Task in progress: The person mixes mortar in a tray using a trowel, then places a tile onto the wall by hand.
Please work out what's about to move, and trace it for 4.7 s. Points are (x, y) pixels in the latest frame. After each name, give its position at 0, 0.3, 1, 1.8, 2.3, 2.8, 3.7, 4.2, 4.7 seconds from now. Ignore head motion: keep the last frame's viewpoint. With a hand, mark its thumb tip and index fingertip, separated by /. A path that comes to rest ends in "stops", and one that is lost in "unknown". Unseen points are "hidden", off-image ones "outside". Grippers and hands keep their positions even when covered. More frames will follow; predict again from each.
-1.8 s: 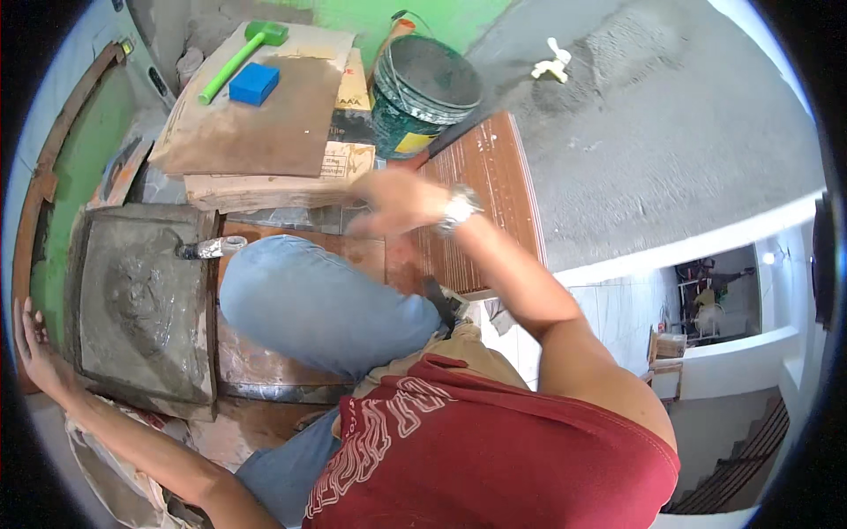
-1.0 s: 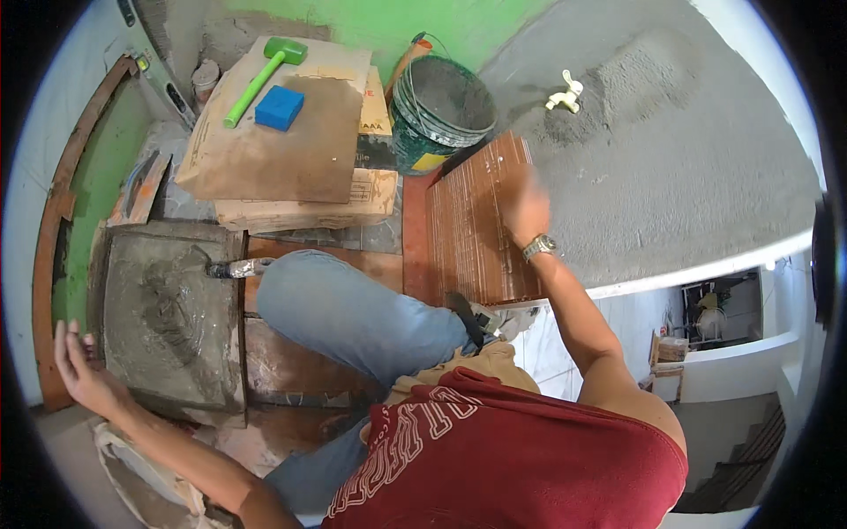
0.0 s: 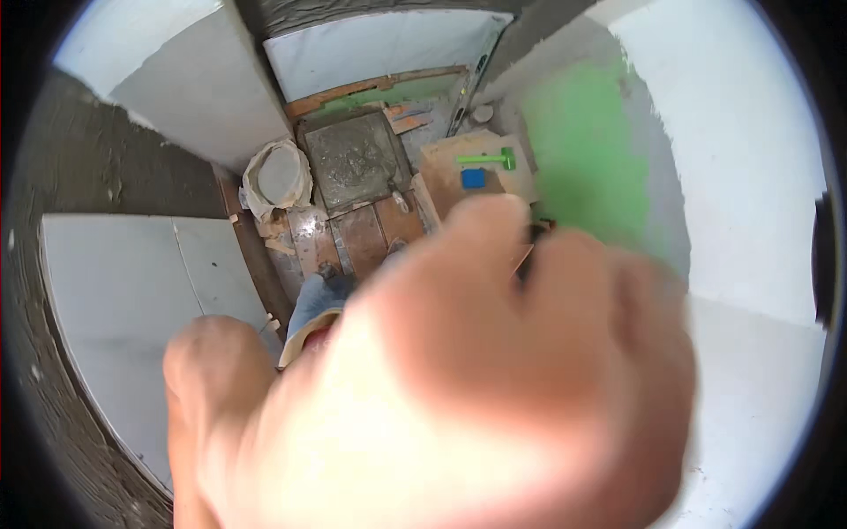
large white marble-look tile with terracotta back: (495, 295) (503, 289) (386, 264) (393, 427) (338, 475) (350, 477) (349, 465) (363, 482) (359, 510)
left hand: (584, 329)/(600, 299) (482, 277)/(490, 262) (360, 237)/(380, 221) (380, 439)/(366, 409) (410, 456)/(383, 448) (426, 452)/(402, 447) (422, 453)/(396, 449) (434, 483)/(410, 479) outside
right hand: (489, 294)/(497, 302) (509, 258)/(522, 257) (458, 236)/(459, 228) (432, 420)/(416, 438) (311, 525)/(282, 492) outside/(233, 510) outside/(230, 517) outside/(257, 510) (287, 400)/(286, 393)

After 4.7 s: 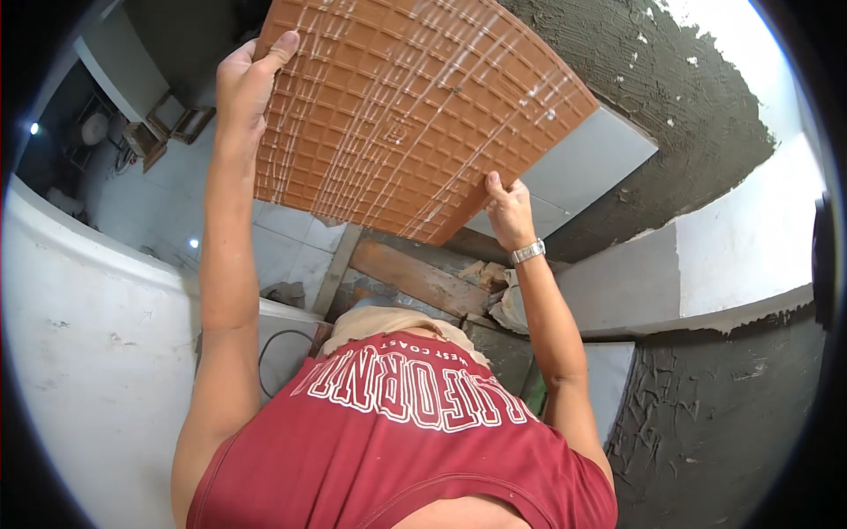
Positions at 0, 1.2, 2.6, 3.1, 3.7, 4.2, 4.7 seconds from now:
large white marble-look tile with terracotta back: (404, 116) (596, 333) (529, 59) (456, 7) outside outside outside
left hand: (294, 34)/(294, 36) (561, 317)/(565, 315) (455, 130)/(458, 121) (408, 21)/(415, 32) (406, 21)/(407, 31) (405, 24)/(403, 34) outside
right hand: (492, 172)/(485, 175) (610, 424)/(615, 387) (683, 42)/(690, 44) unknown

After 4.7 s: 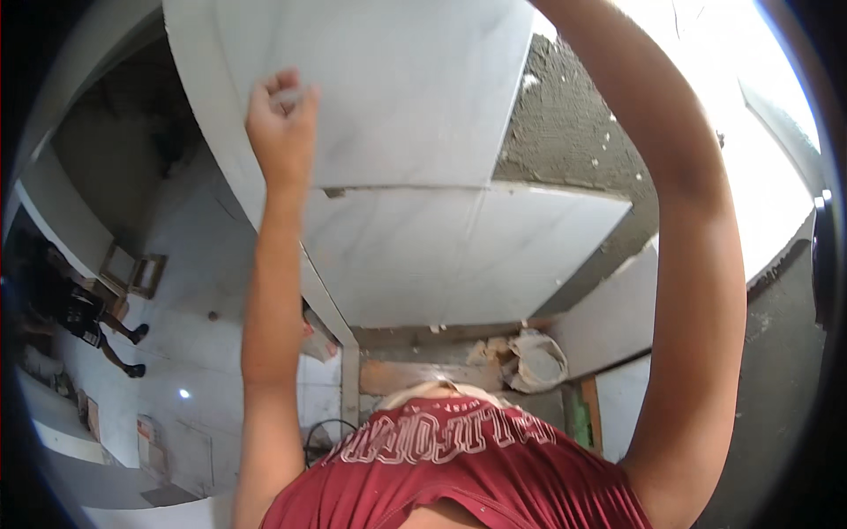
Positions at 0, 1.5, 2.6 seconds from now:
large white marble-look tile with terracotta back: (390, 82) (385, 82) (404, 71)
left hand: (326, 90)/(301, 77) outside outside
right hand: outside (423, 175)/(412, 188) (511, 168)/(515, 169)

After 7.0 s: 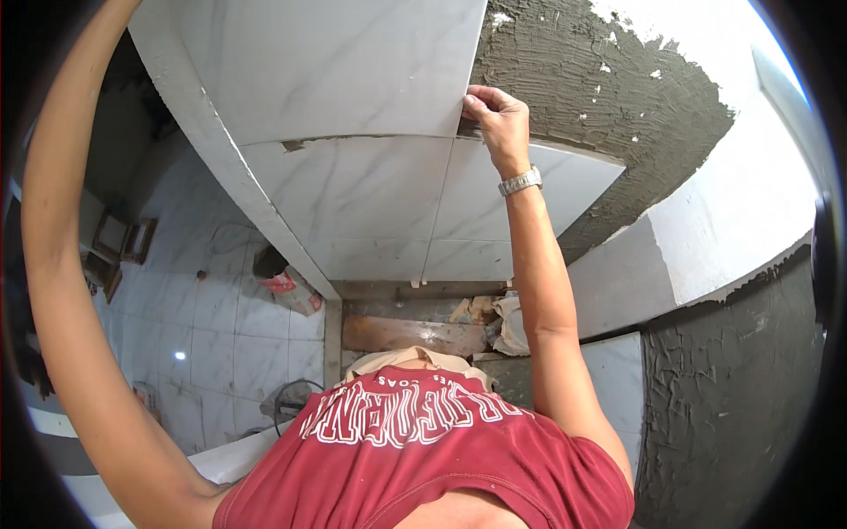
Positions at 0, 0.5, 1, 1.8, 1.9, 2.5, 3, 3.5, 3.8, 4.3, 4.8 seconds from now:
large white marble-look tile with terracotta back: (337, 53) (341, 41) (327, 15) (330, 31) (331, 28) (316, 18) (332, 19) (330, 20) (334, 38) (351, 61) (348, 44)
right hand: (469, 97)/(466, 90) (475, 89)/(474, 84) outside outside outside outside outside outside outside unknown

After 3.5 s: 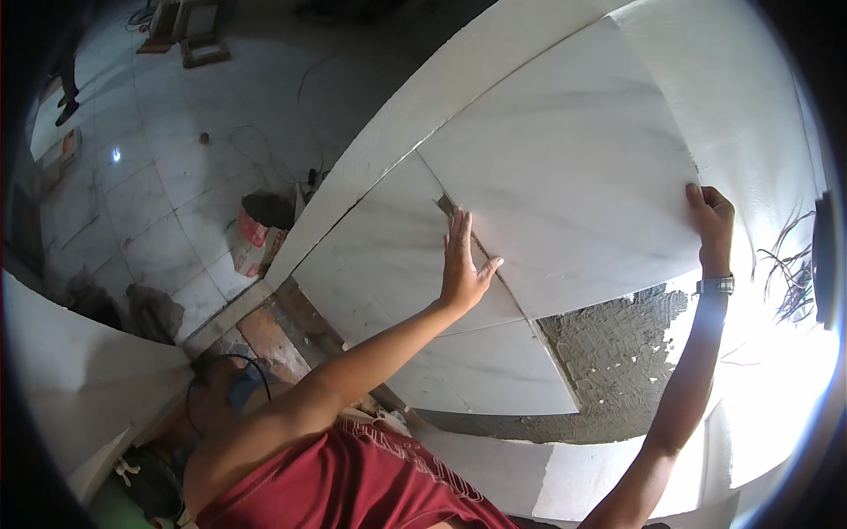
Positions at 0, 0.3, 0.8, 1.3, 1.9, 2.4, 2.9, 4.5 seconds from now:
large white marble-look tile with terracotta back: (562, 172) (557, 192) (533, 205) (559, 208) (575, 173) (566, 189) (576, 200) (568, 174)

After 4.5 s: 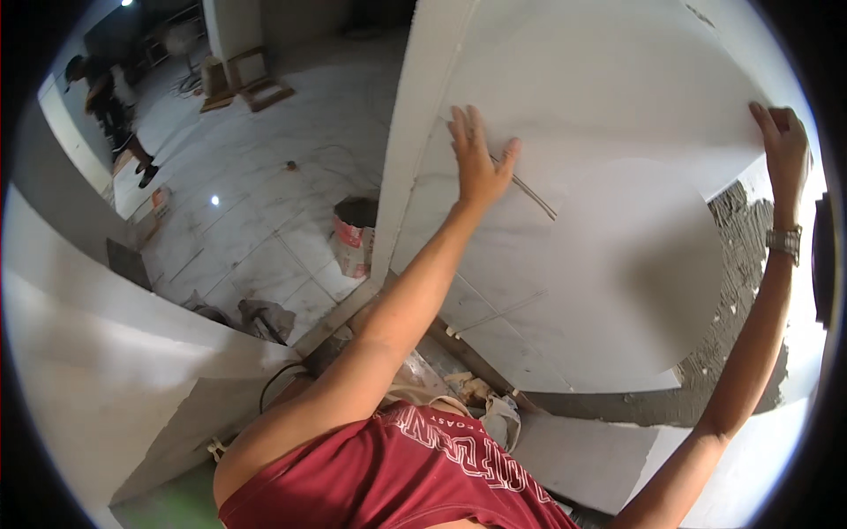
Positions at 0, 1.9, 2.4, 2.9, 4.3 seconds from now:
large white marble-look tile with terracotta back: (596, 93) hidden (621, 145) (621, 114) (603, 91)

